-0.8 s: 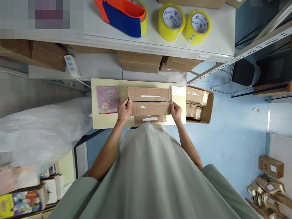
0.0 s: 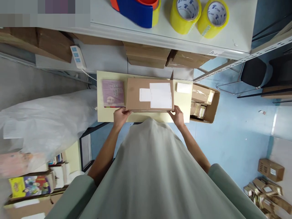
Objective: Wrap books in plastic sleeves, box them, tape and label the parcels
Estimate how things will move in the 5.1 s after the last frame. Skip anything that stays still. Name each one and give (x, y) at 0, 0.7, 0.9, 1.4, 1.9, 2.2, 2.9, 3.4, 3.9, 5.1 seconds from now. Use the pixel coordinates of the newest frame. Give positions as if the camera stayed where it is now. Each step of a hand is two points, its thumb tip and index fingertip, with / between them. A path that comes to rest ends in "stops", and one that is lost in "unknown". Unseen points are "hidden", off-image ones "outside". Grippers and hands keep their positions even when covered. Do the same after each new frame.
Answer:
brown cardboard box with white labels: (150, 95) (150, 99) (151, 94) (154, 92) (152, 92) (150, 95) (149, 96) (162, 98) (172, 99) (172, 99)
stack of pink-covered books: (113, 93) (113, 93) (113, 93) (113, 93) (113, 93) (113, 93) (113, 93) (114, 94) (118, 95) (103, 94)
left hand: (131, 111)/(130, 110) (130, 95)/(127, 89) (128, 102)/(124, 92) (129, 110)/(122, 95) (151, 99)/(152, 93) (150, 106)/(152, 102) (143, 111)/(144, 108) (109, 101)/(107, 97) (107, 101)/(106, 97) (96, 102)/(91, 84)
right hand: (167, 109)/(169, 110) (171, 97)/(170, 97) (175, 103)/(173, 101) (177, 105)/(175, 106) (179, 97)/(177, 94) (181, 100)/(178, 98) (172, 101)/(173, 98) (143, 102)/(146, 96) (108, 97)/(118, 94) (102, 101)/(102, 99)

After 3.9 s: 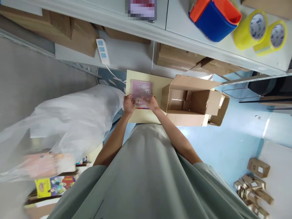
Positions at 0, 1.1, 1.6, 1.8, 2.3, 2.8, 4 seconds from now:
brown cardboard box with white labels: (189, 102) (189, 102) (189, 102) (189, 102) (189, 102) (189, 102) (179, 100)
stack of pink-covered books: (141, 94) (140, 95) (193, 101) (203, 96) (188, 102) (179, 102) (192, 101)
left hand: (134, 101)/(134, 96) (140, 104)/(132, 85) (189, 102)/(180, 98) (198, 99)/(193, 96) (189, 99)/(191, 98) (177, 99)/(180, 96) (169, 111)/(163, 111)
right hand: (141, 98)/(148, 95) (151, 105)/(148, 102) (207, 109)/(197, 104) (215, 104)/(218, 92) (198, 99)/(192, 97) (189, 98)/(183, 98) (217, 107)/(211, 100)

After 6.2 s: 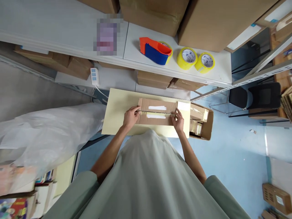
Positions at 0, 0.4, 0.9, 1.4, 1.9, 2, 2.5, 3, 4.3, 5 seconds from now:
brown cardboard box with white labels: (157, 112) (155, 112) (152, 113) (152, 113) (152, 113) (152, 113) (152, 113) (152, 113) (149, 117) (150, 114)
orange and blue tape dispenser: (156, 51) (156, 51) (152, 51) (154, 59) (143, 104) (141, 107) (134, 117) (144, 113) (139, 111) (159, 112)
left hand: (139, 111)/(142, 107) (138, 111)/(140, 108) (134, 72)/(138, 68) (110, 84)/(117, 79) (100, 104)/(107, 95) (104, 106)/(111, 99) (120, 111)/(125, 115) (127, 110)/(128, 113) (142, 119)/(144, 105) (143, 117)/(145, 108)
right hand: (172, 115)/(171, 113) (170, 113)/(171, 112) (152, 60)/(157, 48) (150, 67)/(159, 60) (138, 113)/(143, 105) (137, 115)/(141, 108) (131, 123)/(143, 115) (135, 112)/(151, 114) (131, 110)/(146, 111) (153, 112)/(165, 111)

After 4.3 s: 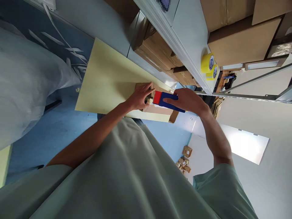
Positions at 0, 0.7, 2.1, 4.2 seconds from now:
brown cardboard box with white labels: (153, 102) (155, 100) (159, 100) (155, 93)
orange and blue tape dispenser: (167, 100) (169, 102) (182, 108) (174, 101)
left hand: (150, 104)/(155, 90) (152, 103)/(154, 94) (145, 93)/(145, 100) (136, 89)/(132, 94)
right hand: (163, 99)/(175, 103) (167, 102)/(175, 103) (185, 109)/(187, 111) (181, 104)/(174, 106)

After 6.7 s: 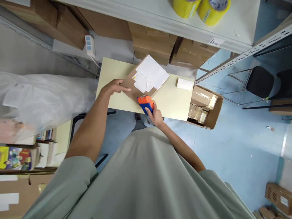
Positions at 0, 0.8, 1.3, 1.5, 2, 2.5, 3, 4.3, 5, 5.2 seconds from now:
brown cardboard box with white labels: (144, 80) (147, 83) (151, 78) (151, 78) (151, 78) (151, 78) (151, 78) (152, 80) (148, 84) (147, 84)
orange and blue tape dispenser: hidden (176, 82) (157, 106) (148, 116) (145, 122) (161, 119) (164, 117) (160, 117) (159, 112) (169, 113)
left hand: (132, 91)/(128, 86) (133, 77)/(130, 77) (134, 98)/(136, 91) (130, 115)/(135, 109) (128, 120)/(130, 121) (119, 111)/(121, 112) (126, 101)/(127, 102) (137, 95)/(135, 90) (140, 97)/(132, 87) unknown

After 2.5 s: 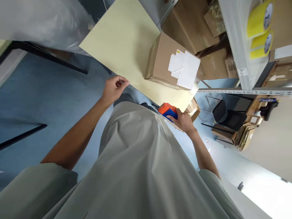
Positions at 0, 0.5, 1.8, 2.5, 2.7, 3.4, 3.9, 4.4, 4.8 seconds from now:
brown cardboard box with white labels: (173, 63) (173, 63) (172, 68) (169, 70) (167, 68) (162, 64) (162, 65) (164, 65) (165, 65)
orange and blue tape dispenser: (168, 111) (167, 110) (162, 108) (163, 102) (169, 107) (178, 96) (182, 93) (190, 100) (189, 92)
left hand: (131, 80)/(127, 83) (140, 72)/(138, 74) (159, 74)/(154, 67) (162, 78)/(156, 61) unknown
right hand: (167, 116)/(174, 109) (164, 114)/(172, 111) (157, 110)/(162, 109) (163, 106)/(161, 104) (168, 109)/(167, 108) (177, 99)/(174, 97) (183, 93)/(177, 94) (190, 101)/(186, 102) (188, 91)/(185, 95)

